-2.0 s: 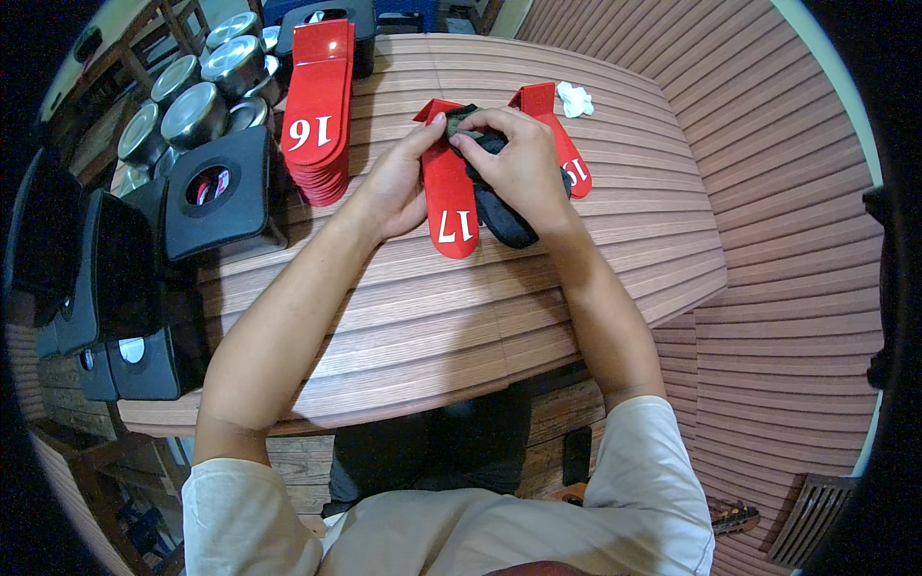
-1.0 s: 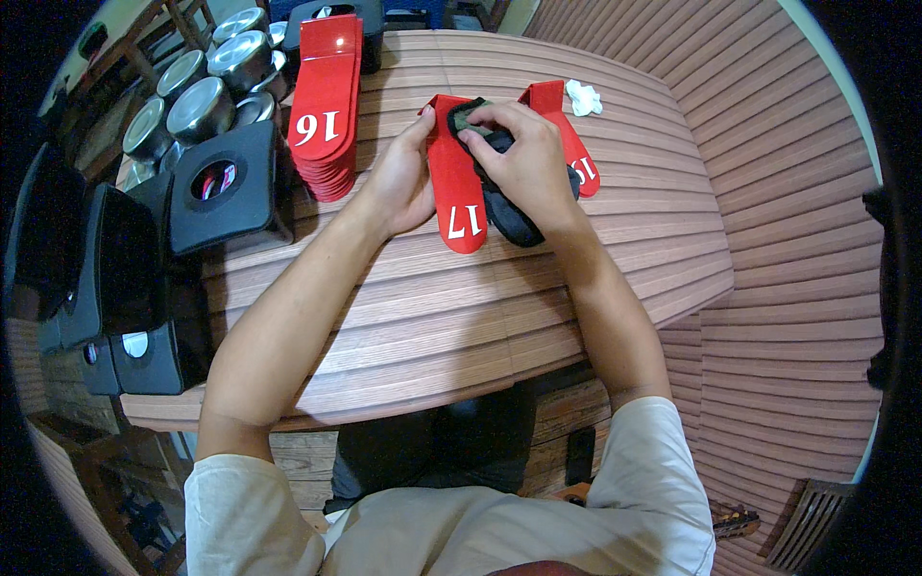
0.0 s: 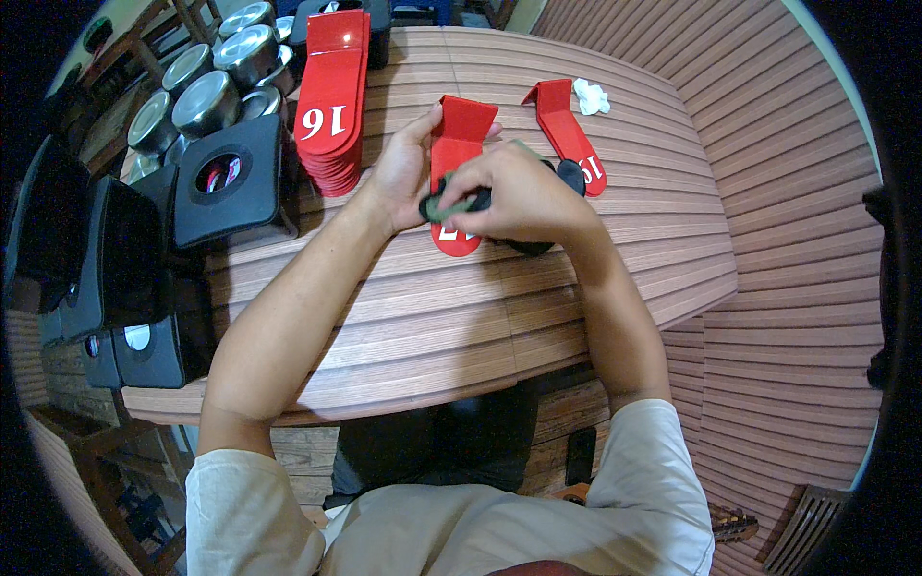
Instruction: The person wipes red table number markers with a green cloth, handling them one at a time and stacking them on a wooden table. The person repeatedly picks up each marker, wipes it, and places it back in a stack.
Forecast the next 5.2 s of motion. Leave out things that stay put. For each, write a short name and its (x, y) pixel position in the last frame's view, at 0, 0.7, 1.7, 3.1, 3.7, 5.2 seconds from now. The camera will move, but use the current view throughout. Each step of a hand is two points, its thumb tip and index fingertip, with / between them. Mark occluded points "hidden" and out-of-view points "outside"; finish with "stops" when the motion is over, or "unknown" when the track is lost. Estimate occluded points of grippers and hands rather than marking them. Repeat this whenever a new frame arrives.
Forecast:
red table marker number 17: (455, 166) (461, 177) (460, 175) (457, 188) (463, 179) (433, 172)
green and black cloth: (473, 202) (524, 214) (532, 193) (539, 208) (531, 194) (508, 157)
right hand: (459, 221)/(451, 205) (474, 152)/(473, 135) (514, 121)/(522, 120) (488, 140)/(476, 141) (484, 130)/(488, 122) (515, 97)/(488, 94)

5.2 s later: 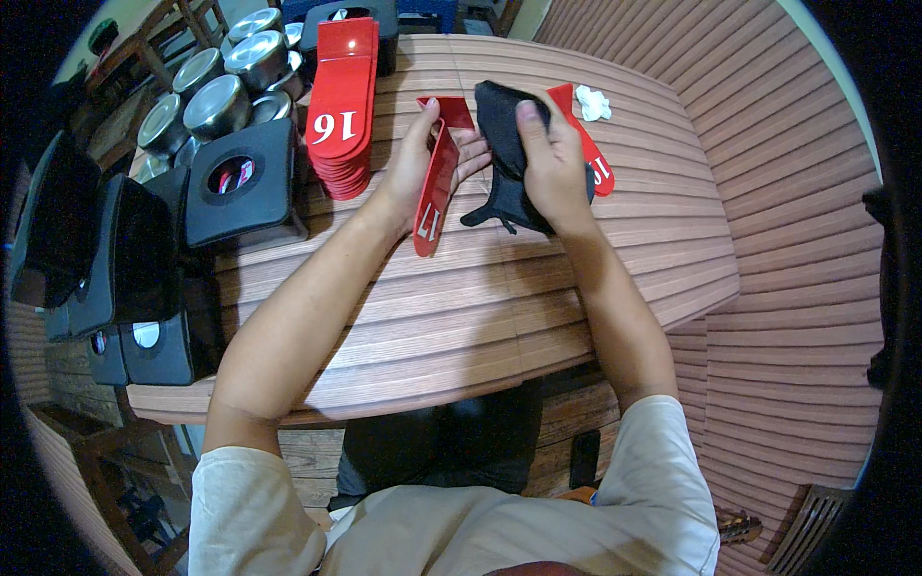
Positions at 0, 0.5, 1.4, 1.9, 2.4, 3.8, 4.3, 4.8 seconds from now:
red table marker number 17: (438, 177) (437, 190) (432, 173) (437, 176) (462, 172) (396, 46) (349, 84) (349, 81)
green and black cloth: (510, 161) (543, 161) (520, 172) (501, 181) (489, 240) (489, 240) (489, 240) (521, 243)
left hand: (435, 94)/(483, 110) (426, 102)/(476, 127) (420, 94)/(479, 121) (425, 96)/(480, 121) (449, 101)/(451, 105) (434, 231)/(428, 252) (435, 230)/(430, 251) (488, 204)/(470, 210)
right hand: (517, 103)/(491, 100) (443, 163)/(441, 128) (436, 241)/(421, 226) (450, 277)/(425, 263) (451, 185)/(478, 193) (425, 52)/(417, 62) (395, 72)/(408, 90) (498, 186)/(522, 176)

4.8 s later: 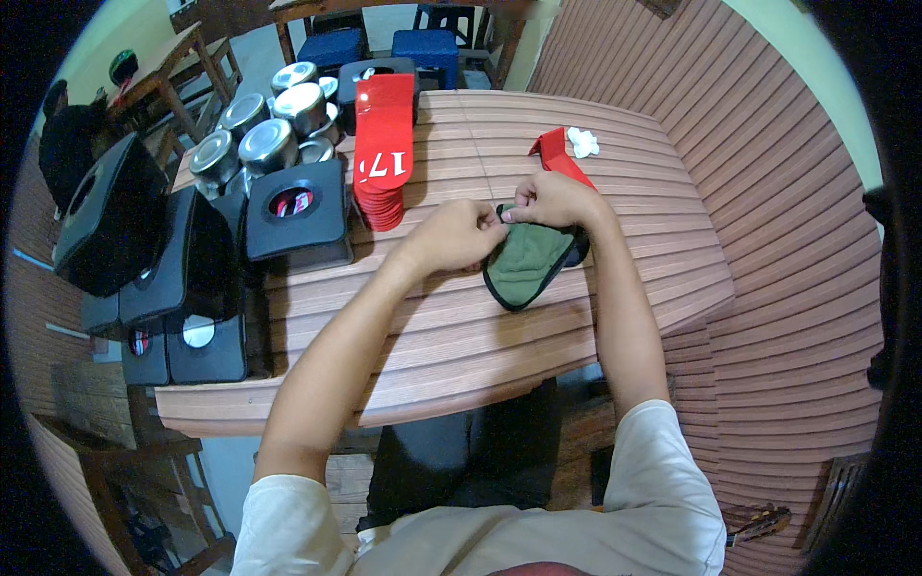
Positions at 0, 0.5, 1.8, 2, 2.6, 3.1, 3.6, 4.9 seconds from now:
red table marker number 19: (566, 167) (567, 165) (481, 185) (487, 197) (478, 210) (471, 185) (472, 214) (475, 194)
green and black cloth: (530, 256) (558, 233) (566, 180) (538, 184) (558, 188) (548, 199) (555, 194) (543, 208)
left hand: (501, 234)/(486, 240) (515, 213)/(508, 209) (440, 154)/(487, 172) (453, 159)/(491, 169) (455, 164)/(490, 171) (456, 162)/(491, 171) (451, 162)/(486, 169) (461, 161)/(500, 170)
right hand: (508, 220)/(526, 211) (550, 179)/(569, 151) (562, 140)/(561, 138) (507, 162)/(507, 150) (470, 197)/(478, 175) (464, 242)/(459, 224) (469, 215)/(463, 187) (475, 253)/(471, 238)

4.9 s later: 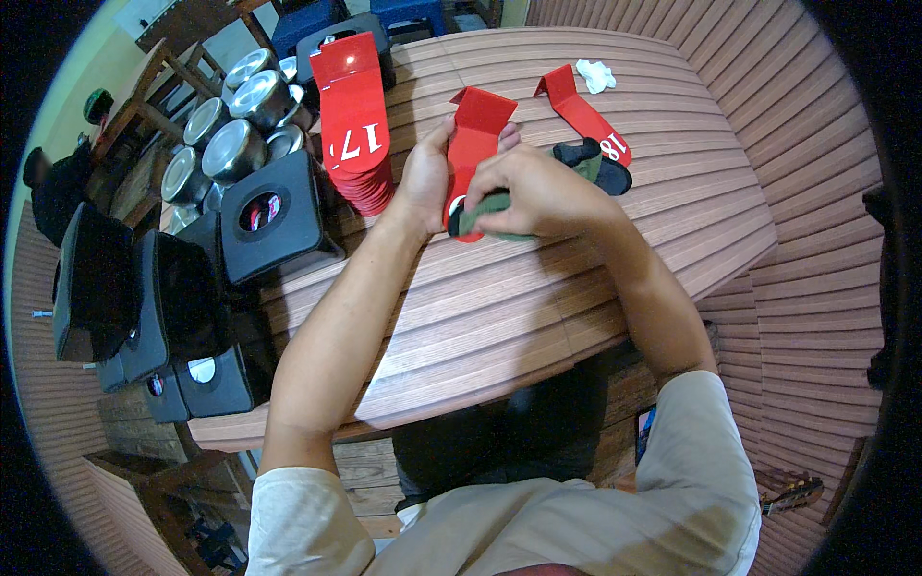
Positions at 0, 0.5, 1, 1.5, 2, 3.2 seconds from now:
red table marker number 19: (468, 158) (468, 168) (466, 178) (466, 187) (481, 169) (479, 179)
green and black cloth: (555, 170) (523, 179) (518, 189) (549, 155) (509, 125) (540, 173)
left hand: (453, 116)/(503, 119) (449, 117)/(493, 120) (447, 116)/(492, 119) (427, 111)/(479, 115) (455, 112)/(496, 117) (470, 120)/(506, 134)
right hand: (485, 222)/(478, 204) (493, 161)/(495, 143) (483, 170)/(485, 151) (456, 172)/(441, 136) (486, 124)/(481, 84) (493, 130)/(484, 100)

